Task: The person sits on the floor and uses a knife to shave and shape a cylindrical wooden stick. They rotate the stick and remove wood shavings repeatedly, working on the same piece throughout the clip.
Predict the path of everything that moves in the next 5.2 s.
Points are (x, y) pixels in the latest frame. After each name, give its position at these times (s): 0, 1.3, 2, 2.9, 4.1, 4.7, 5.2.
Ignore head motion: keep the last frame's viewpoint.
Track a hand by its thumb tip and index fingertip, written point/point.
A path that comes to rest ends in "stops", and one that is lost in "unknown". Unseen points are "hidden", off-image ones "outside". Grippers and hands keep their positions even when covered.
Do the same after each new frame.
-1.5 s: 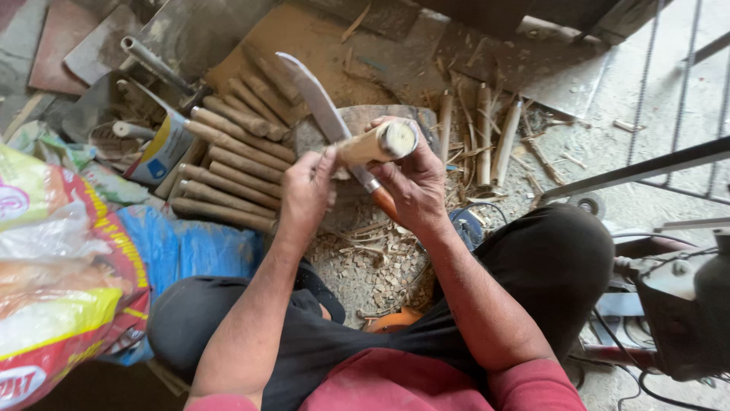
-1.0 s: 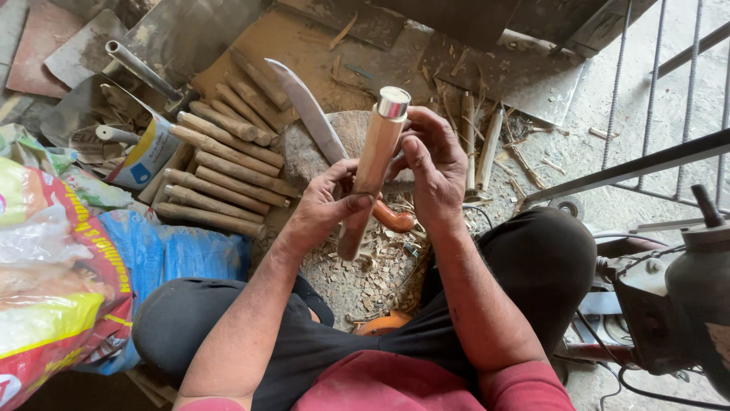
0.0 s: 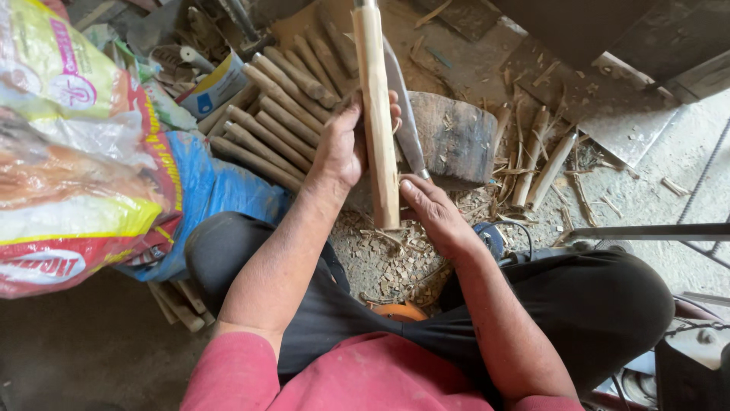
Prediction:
shaved pale wooden stick with metal ferrule: (376, 112) (388, 94) (366, 95) (336, 82) (378, 56) hidden hidden
large curved knife with orange-brown handle: (412, 148) (412, 148) (412, 148) (415, 139) (451, 140) (443, 145) (431, 145)
left hand: (355, 93)/(380, 88) (387, 106)/(394, 88) (366, 93)/(378, 88) (335, 61)/(326, 45) (386, 10)/(368, 9) unknown
right hand: (406, 183)/(389, 178) (390, 197)/(413, 158) (394, 201)/(413, 155) (421, 201)/(434, 170) (445, 186)/(438, 185) (440, 173)/(442, 169) (433, 172)/(431, 179)

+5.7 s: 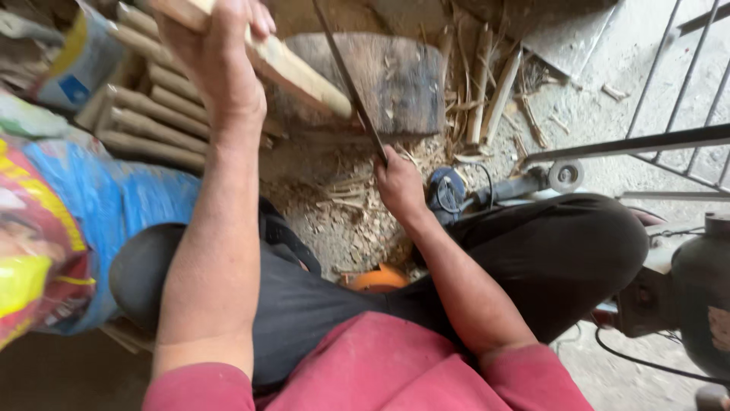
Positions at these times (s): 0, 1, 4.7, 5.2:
shaved pale wooden stick with metal ferrule: (262, 51) (280, 77) hidden hidden
left hand: outside (229, 18)/(208, 15) unknown

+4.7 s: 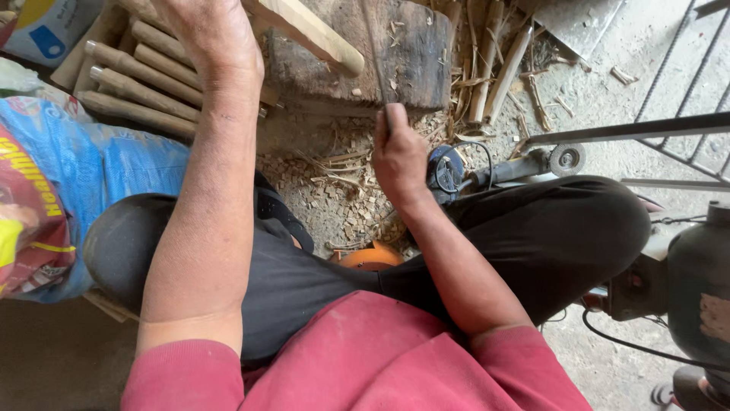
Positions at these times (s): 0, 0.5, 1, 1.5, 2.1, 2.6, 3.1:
shaved pale wooden stick with metal ferrule: hidden hidden (289, 7) (252, 15) (270, 8) (287, 21) (280, 33)
large curved knife with orange-brown handle: (380, 86) (379, 90) (377, 89) (384, 93) (384, 94) (371, 94) (370, 105)
right hand: (383, 117)/(385, 125) (383, 120)/(384, 123) (376, 124)/(374, 130) (377, 135)/(378, 144) (384, 131)/(383, 136) (375, 123)/(379, 130) (374, 124)/(371, 129)

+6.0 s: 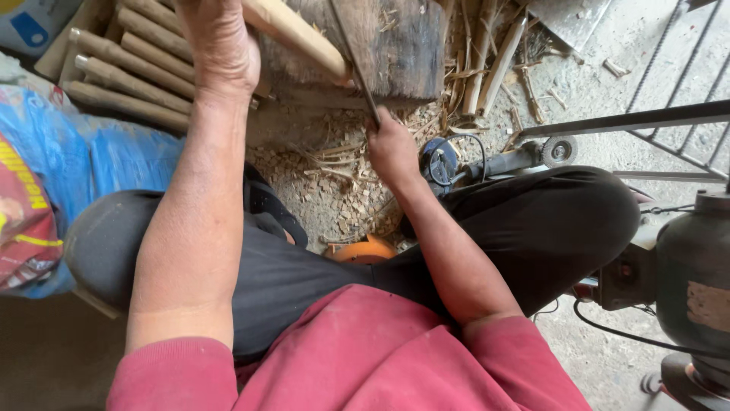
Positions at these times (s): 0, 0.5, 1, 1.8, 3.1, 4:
shaved pale wooden stick with metal ferrule: hidden hidden (269, 45) (258, 42) (305, 34) (384, 6)
large curved knife with orange-brown handle: (365, 91) (376, 89) (370, 99) (367, 95) (335, 68) (335, 68)
right hand: (374, 121)/(372, 130) (378, 113)/(375, 122) (366, 123)/(365, 137) (367, 134)/(363, 135) (314, 150)/(325, 108) (355, 143)/(362, 115)

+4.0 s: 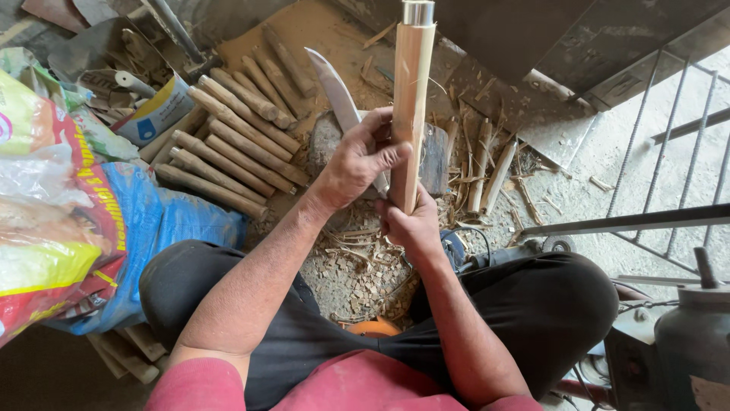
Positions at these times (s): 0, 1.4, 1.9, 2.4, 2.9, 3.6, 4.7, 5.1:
shaved pale wooden stick with metal ferrule: (409, 114) (470, 157) stops
large curved knife with orange-brown handle: (365, 148) (365, 148) (365, 148) (365, 148) (365, 148) (358, 151) (395, 191) (392, 191)
knotted brown wooden stick with metal ferrule: (211, 191) (211, 191) (211, 191) (211, 191) (198, 181) (201, 184) (358, 154) (360, 147)
left hand: (406, 150)/(409, 117) (362, 101)/(364, 90) (247, 84)/(240, 71) (183, 120)/(169, 113) (253, 189)/(241, 200) (250, 186)/(239, 187) (359, 128)/(357, 88) (350, 109)/(353, 73)
right hand: (382, 206)/(389, 187) (497, 179)/(526, 178) (514, 316)/(514, 309) (481, 231)/(480, 226) (405, 164)/(403, 156) (388, 206)/(391, 183) (392, 244)/(394, 238) (388, 234)/(388, 232)

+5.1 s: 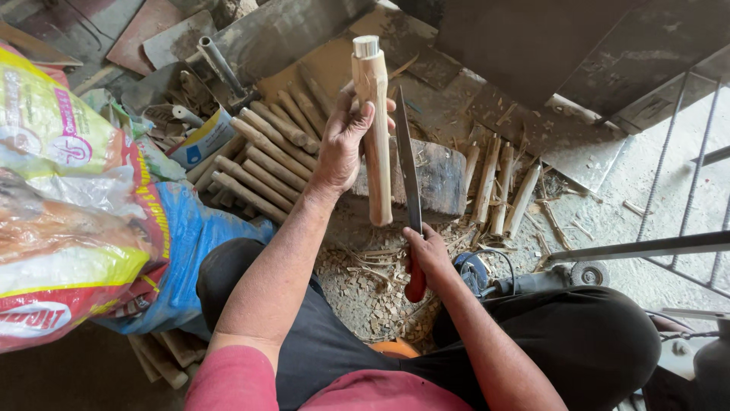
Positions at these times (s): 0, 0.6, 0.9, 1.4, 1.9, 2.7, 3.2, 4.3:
large curved knife with orange-brown handle: (412, 196) (415, 197) (412, 193) (410, 194) (414, 193) (428, 182) (432, 176) (429, 197)
knotted brown wooden stick with metal ferrule: (374, 131) (363, 151) (361, 140) (360, 122) (355, 119) (369, 134) (372, 131) (376, 120)
left hand: (369, 107)/(373, 80) (343, 99)/(371, 97) (340, 96)/(358, 86) (348, 103)/(327, 73) (311, 85)/(301, 67) (308, 94)/(315, 64) (376, 136)/(376, 109) (392, 138)/(371, 126)
right hand: (406, 230)/(407, 230) (405, 234)/(407, 236) (403, 237)/(406, 239) (403, 234)/(406, 238) (411, 229)/(408, 235) (418, 230)/(423, 215) (419, 226)/(423, 225) (409, 237)/(416, 233)

